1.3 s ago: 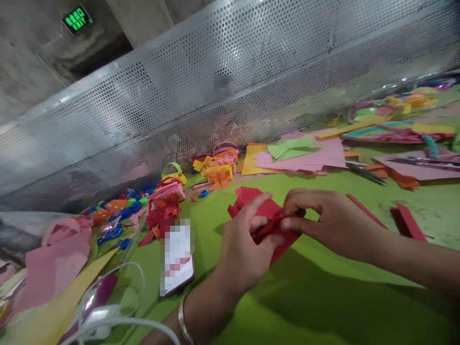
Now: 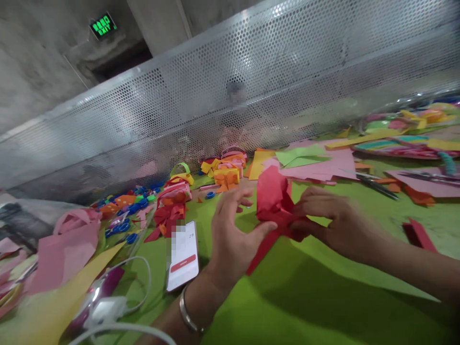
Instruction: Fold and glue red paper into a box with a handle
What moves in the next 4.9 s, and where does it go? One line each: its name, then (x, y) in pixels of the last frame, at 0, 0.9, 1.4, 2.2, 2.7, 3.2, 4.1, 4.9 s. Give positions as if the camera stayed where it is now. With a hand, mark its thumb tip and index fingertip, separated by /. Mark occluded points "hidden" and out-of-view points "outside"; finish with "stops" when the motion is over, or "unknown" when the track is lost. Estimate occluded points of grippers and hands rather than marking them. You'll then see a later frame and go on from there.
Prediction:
red folded paper box: (275, 211) (284, 263) (294, 291) (294, 302) (291, 305) (291, 306) (300, 297) (293, 303)
metal thread snips: (431, 177) (445, 166) (449, 163) (320, 257) (304, 252) (300, 252) (324, 238) (301, 253)
left hand: (275, 222)/(262, 198) (268, 218)/(260, 213) (295, 259)/(285, 250) (307, 266)/(287, 254) (300, 266)/(291, 260) (297, 263)/(292, 259) (317, 274)/(296, 265) (302, 269)/(294, 262)
right hand: (287, 222)/(293, 233) (396, 164)/(411, 173) (415, 169)/(417, 163) (319, 246)/(335, 282) (300, 244)/(328, 279) (297, 246)/(330, 281) (324, 232)/(327, 254) (298, 243)/(332, 284)

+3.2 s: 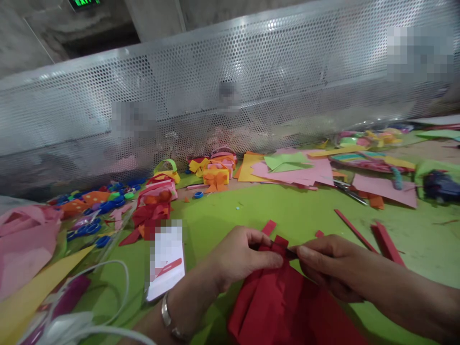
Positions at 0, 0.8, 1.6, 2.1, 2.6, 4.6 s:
red folded paper box: (284, 307) (293, 297) (285, 304) (286, 304) (285, 306) (279, 278)
metal thread snips: (293, 252) (312, 239) (293, 254) (292, 256) hidden (395, 204)
left hand: (290, 264)/(284, 259) (309, 274)/(287, 266) (294, 269)/(285, 263) (296, 270)/(284, 262) (292, 268)/(283, 261) (273, 247)/(279, 233)
right hand: (292, 246)/(317, 280) (312, 233)/(312, 254) (290, 244)/(319, 282) (287, 249)/(315, 280) unknown

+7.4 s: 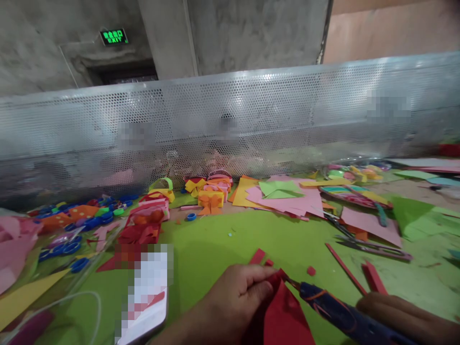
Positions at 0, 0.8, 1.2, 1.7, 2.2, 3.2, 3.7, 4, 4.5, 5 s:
red folded paper box: (282, 314) (279, 315) (281, 313) (270, 313) (281, 309) (292, 314) (293, 323) (296, 323) (299, 326) (298, 328)
left hand: (282, 284)/(301, 293) (287, 281)/(292, 305) (284, 275)/(291, 294) (288, 282)/(266, 280) (275, 296)/(283, 301) (295, 317)/(304, 328) (273, 286)/(294, 300) (268, 285)/(291, 301) stops

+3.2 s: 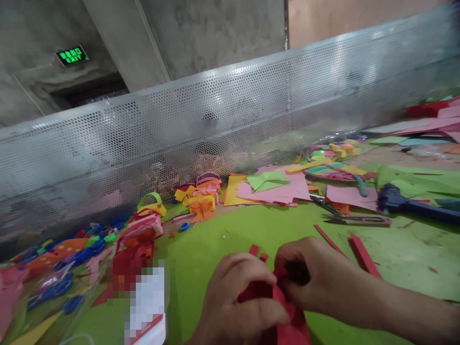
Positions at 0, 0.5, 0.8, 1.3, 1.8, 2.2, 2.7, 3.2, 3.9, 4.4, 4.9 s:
red folded paper box: (282, 311) (283, 320) (285, 320) (289, 322) (288, 325) (293, 332) (296, 342) (292, 342) (290, 343) outside (278, 304)
left hand: (283, 315)/(292, 324) (260, 288)/(280, 298) (256, 287)/(277, 300) (257, 289)/(275, 298) (258, 286)/(277, 300) (263, 291)/(284, 307) (277, 294)/(290, 315) (272, 299)/(279, 303) (268, 318)/(282, 313) (276, 317)/(281, 301) (229, 284)/(246, 258)
right hand: (291, 291)/(290, 294) (284, 287)/(275, 289) (287, 281)/(284, 283) (284, 280)/(280, 291) (284, 286)/(280, 301) (287, 311)/(282, 293) (292, 319)/(283, 300) (297, 306)/(302, 314) (281, 319)/(305, 330) (286, 316)/(303, 330) (276, 254)/(281, 265)

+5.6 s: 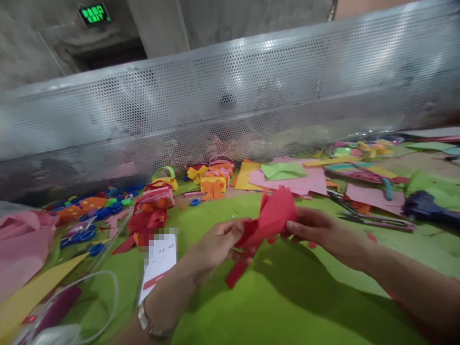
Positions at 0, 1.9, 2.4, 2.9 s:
red folded paper box: (270, 218) (252, 212) (251, 211) hidden
pink paper sheet: (298, 182) (298, 182) (298, 182) (289, 175)
flat red paper strip: (236, 274) (253, 243) (252, 239) hidden
left hand: (250, 224)/(258, 229) (245, 262)/(250, 260) (248, 246)/(252, 232) unknown
right hand: (284, 225)/(280, 229) (452, 325)/(408, 287) (405, 264)/(400, 272) (279, 197)/(277, 187)

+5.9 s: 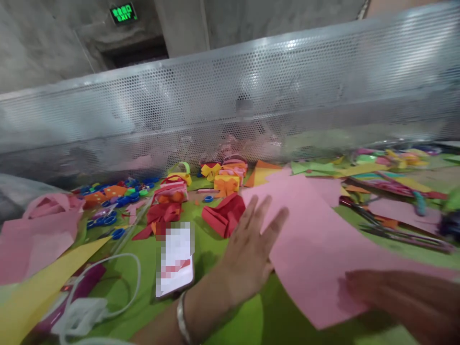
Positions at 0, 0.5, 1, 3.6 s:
red folded paper box: (224, 216) (224, 216) (224, 216) (239, 202)
pink paper sheet: (316, 251) (357, 296) (342, 314) (343, 280)
left hand: (268, 263)/(285, 212) outside/(324, 310) outside/(313, 343) (235, 208)/(233, 209)

